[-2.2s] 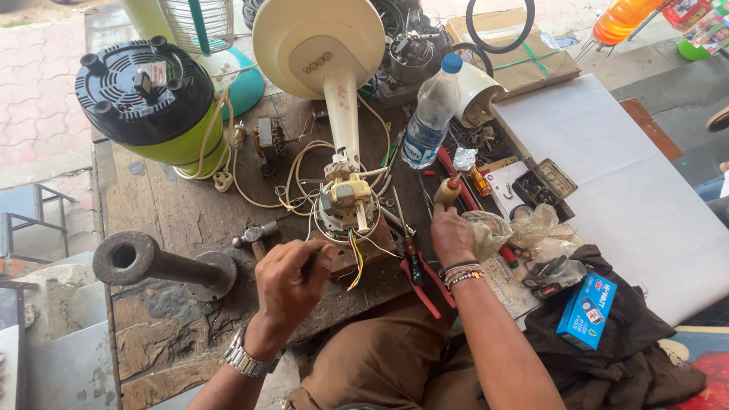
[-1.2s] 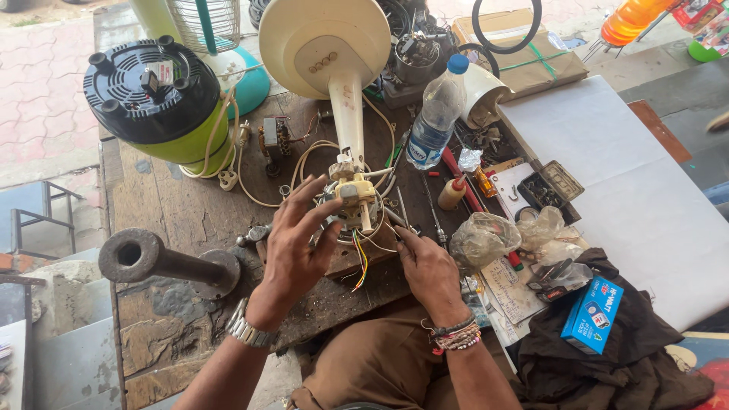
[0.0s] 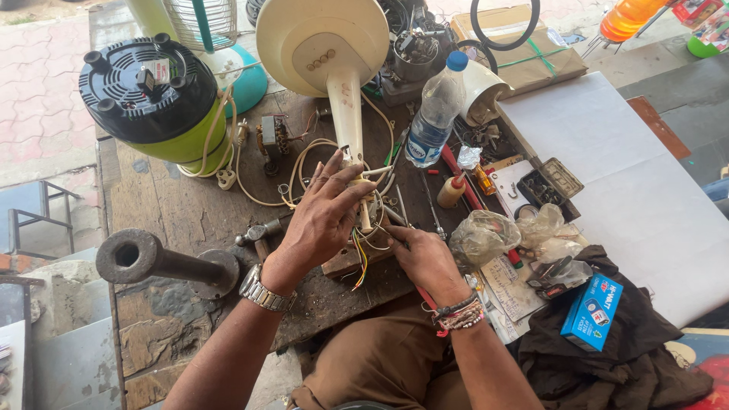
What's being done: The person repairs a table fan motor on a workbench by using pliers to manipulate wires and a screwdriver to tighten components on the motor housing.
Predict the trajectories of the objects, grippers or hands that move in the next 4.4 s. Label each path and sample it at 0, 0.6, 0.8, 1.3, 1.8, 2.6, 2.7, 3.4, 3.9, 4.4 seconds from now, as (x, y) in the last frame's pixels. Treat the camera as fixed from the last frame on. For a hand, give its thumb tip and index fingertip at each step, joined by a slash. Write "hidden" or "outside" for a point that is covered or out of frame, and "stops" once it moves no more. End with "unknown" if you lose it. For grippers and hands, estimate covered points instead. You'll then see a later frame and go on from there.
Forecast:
left hand: (353, 206)/(373, 187) (380, 227)/(380, 214) (380, 215)/(372, 209) (377, 219)/(370, 217) (375, 223)/(371, 223) (378, 230)/(373, 224) (379, 233)/(375, 221) (373, 230)/(370, 226) (374, 227)/(369, 221) (373, 225)/(369, 218)

